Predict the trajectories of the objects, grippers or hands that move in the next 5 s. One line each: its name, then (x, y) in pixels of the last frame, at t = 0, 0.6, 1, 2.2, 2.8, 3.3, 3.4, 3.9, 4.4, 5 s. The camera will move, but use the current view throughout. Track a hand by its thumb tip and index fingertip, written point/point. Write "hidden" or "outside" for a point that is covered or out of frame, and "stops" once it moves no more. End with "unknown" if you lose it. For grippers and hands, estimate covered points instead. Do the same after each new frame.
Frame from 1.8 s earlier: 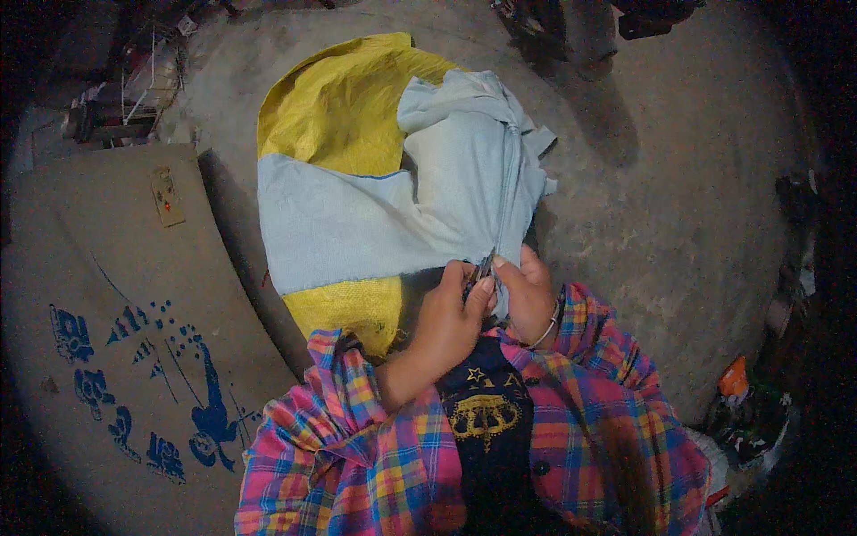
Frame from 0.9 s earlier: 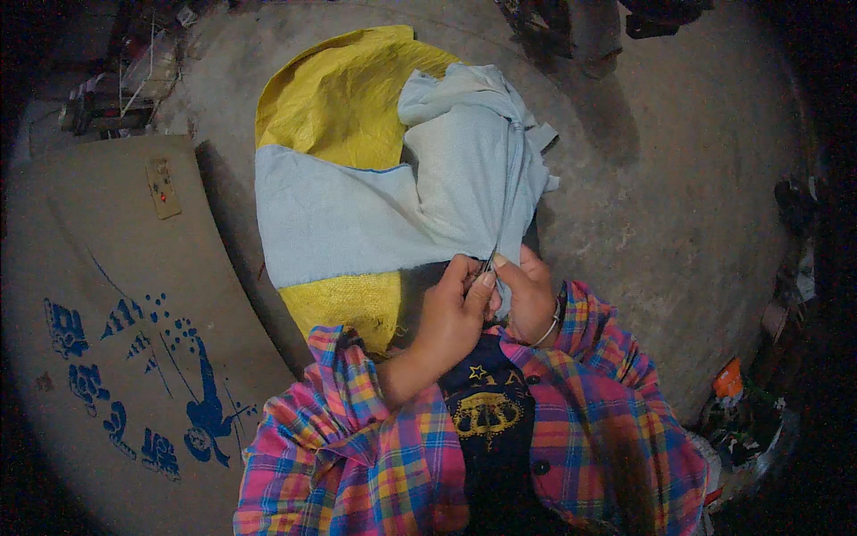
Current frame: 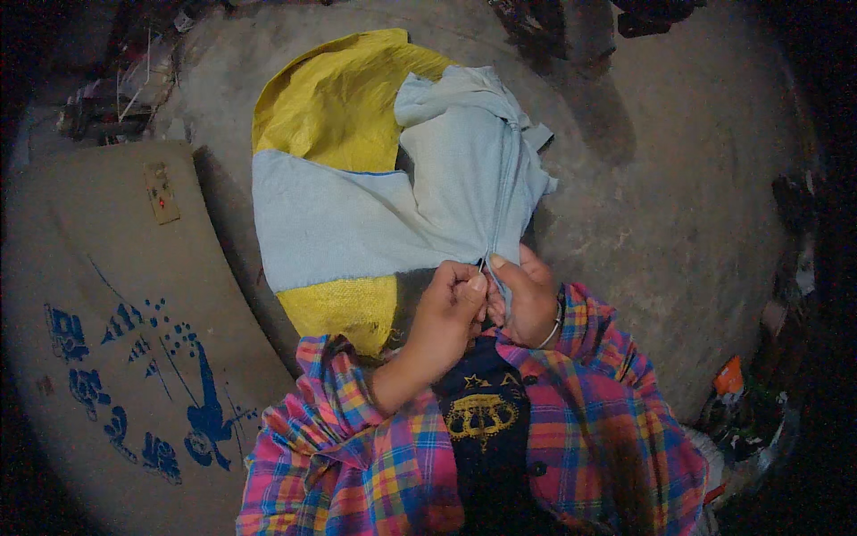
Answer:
small thread snips: (479, 269) (482, 276) (445, 274) (420, 239) (420, 245) (485, 268) (491, 270) stops
left hand: (484, 278)/(483, 281) (484, 285)/(480, 289) (472, 289)/(456, 272) (424, 251)/(417, 241) (419, 258)/(419, 243) (481, 287)/(481, 282) (488, 285)/(486, 280) (495, 282)/(493, 276) (497, 282)/(486, 285) (494, 286)/(486, 290)
right hand: (496, 259)/(484, 254) (494, 262)/(481, 259) (506, 250)/(495, 264) (493, 224)/(485, 231) (492, 232)/(490, 246) (509, 247)/(511, 249) (512, 249)/(512, 252) (513, 254)/(510, 259) (510, 256)/(507, 258) (511, 255)/(507, 252)

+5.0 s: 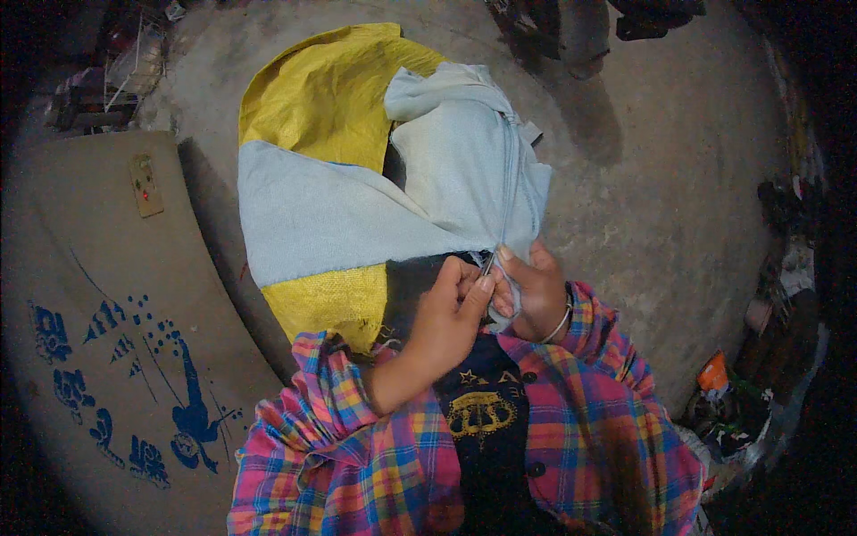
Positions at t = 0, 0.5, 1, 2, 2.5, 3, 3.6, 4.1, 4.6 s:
small thread snips: (486, 268) (486, 267) (486, 265) (486, 256) (486, 252) (485, 249) (490, 254) (493, 257) (492, 249)
left hand: (488, 280)/(479, 284) (486, 279)/(480, 282) (489, 276)/(484, 279) (487, 271)/(484, 275) (488, 265)/(486, 270) (489, 260)/(485, 266) (480, 258)/(483, 267) (492, 271)/(491, 275) (492, 258)/(489, 266)

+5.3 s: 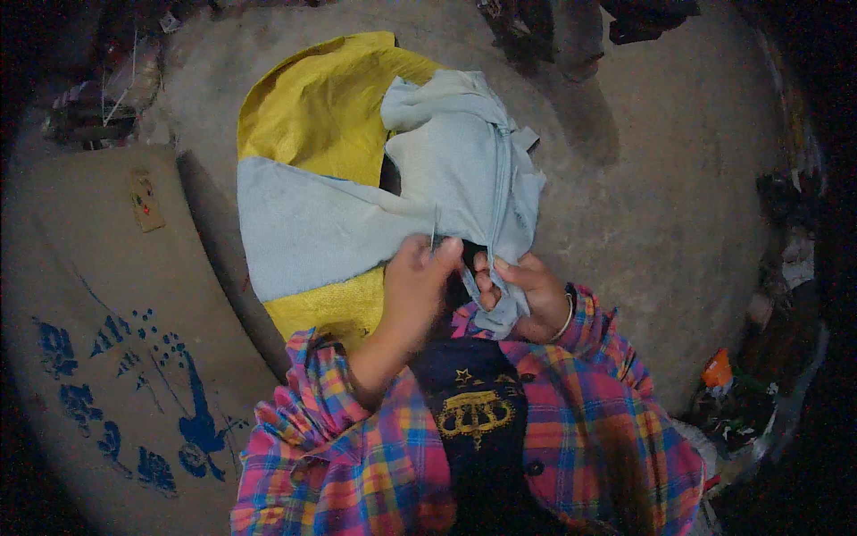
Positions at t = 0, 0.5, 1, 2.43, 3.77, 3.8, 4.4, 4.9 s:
small thread snips: (433, 239) hidden hidden (486, 259) (475, 257) stops
left hand: (457, 245)/(450, 248) (417, 228)/(412, 235) (418, 227)/(415, 234) (490, 271)/(485, 270) (486, 263)/(473, 270) stops
right hand: (498, 258)/(481, 260) (484, 190)/(446, 196) (479, 196)/(465, 194) (510, 229)/(502, 241) (496, 235)/(485, 237) (496, 236)/(485, 238) stops

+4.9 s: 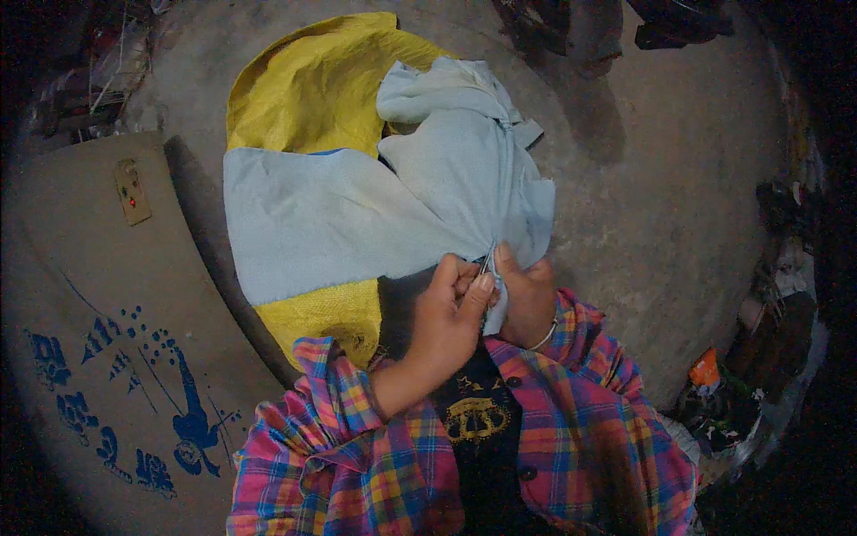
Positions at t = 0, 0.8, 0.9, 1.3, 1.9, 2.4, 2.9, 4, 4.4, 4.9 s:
light blue denim garment: (406, 190) (406, 188) (407, 189) (407, 188) (406, 187) (409, 188) (410, 187) (407, 193) (401, 193) (246, 126)
small thread snips: (483, 267) (478, 270) (477, 270) (481, 265) (479, 267) (481, 269) (485, 258) (296, 257) (263, 284) hidden
left hand: (489, 281)/(478, 279) (492, 279)/(478, 278) (493, 278)/(479, 277) (489, 281)/(478, 275) (489, 282)/(480, 277) (487, 284)/(480, 280) (493, 274)/(482, 272) (310, 277)/(295, 253) (271, 281)/(261, 263) unknown
right hand: (498, 248)/(485, 244) (500, 252)/(485, 251) (500, 250)/(484, 249) (501, 246)/(486, 239) (500, 245)/(488, 246) (503, 246)/(489, 256) (500, 252)/(485, 254) (550, 224)/(543, 207) (499, 215)/(515, 169) (531, 57)/(518, 25)

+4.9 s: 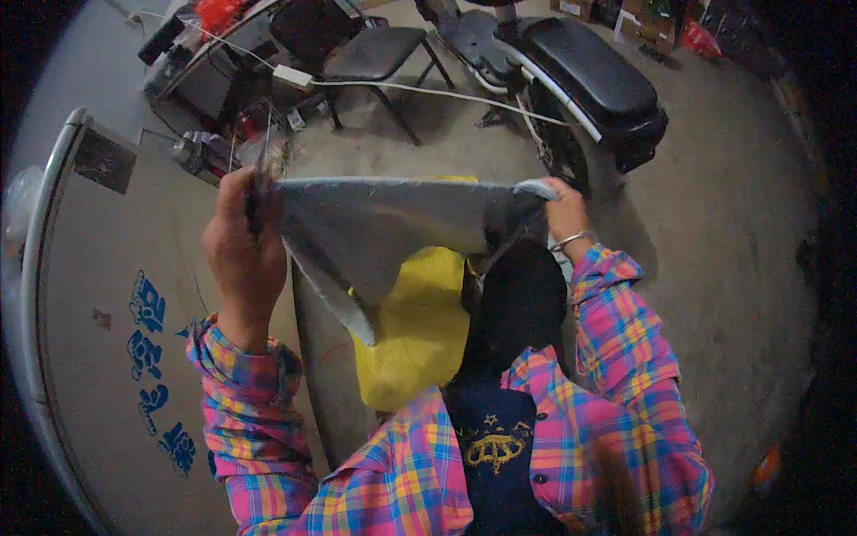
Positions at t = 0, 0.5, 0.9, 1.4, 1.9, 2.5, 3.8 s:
light blue denim garment: (415, 214) (538, 102) (427, 278) (433, 302) (438, 296) (448, 303) (450, 296)
small thread snips: (257, 194) (262, 118) (260, 253) (288, 307) (343, 342) (418, 345) (410, 340)
left hand: (272, 197)/(266, 180) (260, 124)/(255, 95) (263, 262)/(257, 249) (308, 308)/(300, 305) (356, 342)/(349, 342) (444, 351)/(432, 353) (438, 343)/(428, 344)
right hand: (550, 199)/(541, 179) (750, 103)/(740, 61) (516, 366)/(498, 349) (479, 386)/(466, 369) (469, 370)/(455, 354) (473, 392)/(462, 375) (463, 341)/(460, 352)

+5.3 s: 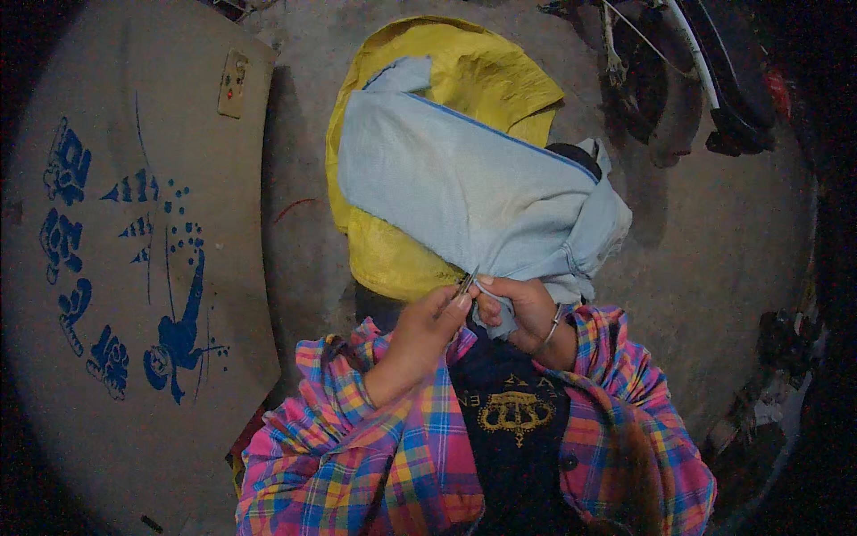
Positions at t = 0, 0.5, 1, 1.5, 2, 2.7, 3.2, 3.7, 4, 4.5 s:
light blue denim garment: (482, 192) (482, 192) (482, 191) (482, 191) (484, 191) (509, 144) (494, 129) (490, 167) (487, 164) (498, 170)
small thread snips: (465, 285) (468, 285) (470, 282) (474, 281) (444, 269) (365, 200) (341, 195) (361, 175) (377, 240) (326, 192)
yellow woven sack: (449, 96) (449, 96) (449, 96) (449, 96) (449, 96) (433, 191) (403, 158) (414, 145) (414, 145) (388, 174)
left hand: (467, 298)/(470, 294) (468, 297)/(474, 292) (468, 297)/(473, 291) (477, 298)/(477, 290) (454, 286)/(454, 281) (375, 209)/(362, 202) (362, 180)/(371, 186) (398, 180)/(392, 177) (395, 246)/(378, 227) (335, 197)/(326, 191)
right hand: (483, 277)/(475, 296) (483, 280)/(486, 299) (485, 276)/(477, 294) (486, 289)/(484, 296) (493, 278)/(485, 295) (593, 212)/(562, 235) (498, 199)/(478, 218) (473, 219)/(450, 224) (482, 212)/(460, 214) (462, 236)/(442, 240)

